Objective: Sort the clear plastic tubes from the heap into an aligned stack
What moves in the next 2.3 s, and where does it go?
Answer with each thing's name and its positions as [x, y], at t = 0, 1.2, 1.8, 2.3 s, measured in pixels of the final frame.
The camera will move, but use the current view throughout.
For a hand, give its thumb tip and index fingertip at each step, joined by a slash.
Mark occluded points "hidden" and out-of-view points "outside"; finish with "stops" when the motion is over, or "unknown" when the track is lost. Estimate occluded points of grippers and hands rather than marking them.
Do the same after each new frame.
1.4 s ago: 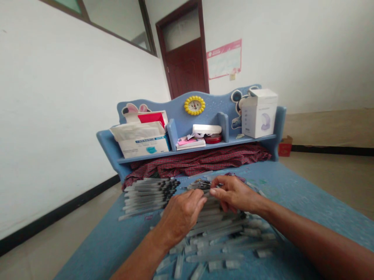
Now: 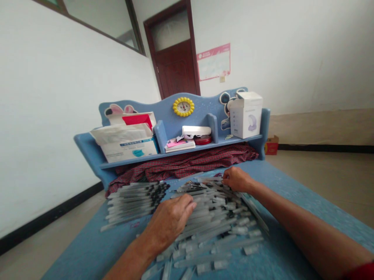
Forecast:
clear plastic tube: hidden [165, 180] [175, 183] [136, 158]
left hand: [193, 205]/[193, 209] [167, 183]/[166, 189] [174, 160]/[177, 160] [137, 133]/[134, 138]
right hand: [223, 182]/[225, 184] [217, 172]/[221, 179] [180, 215]/[193, 224] [188, 243]/[212, 256]

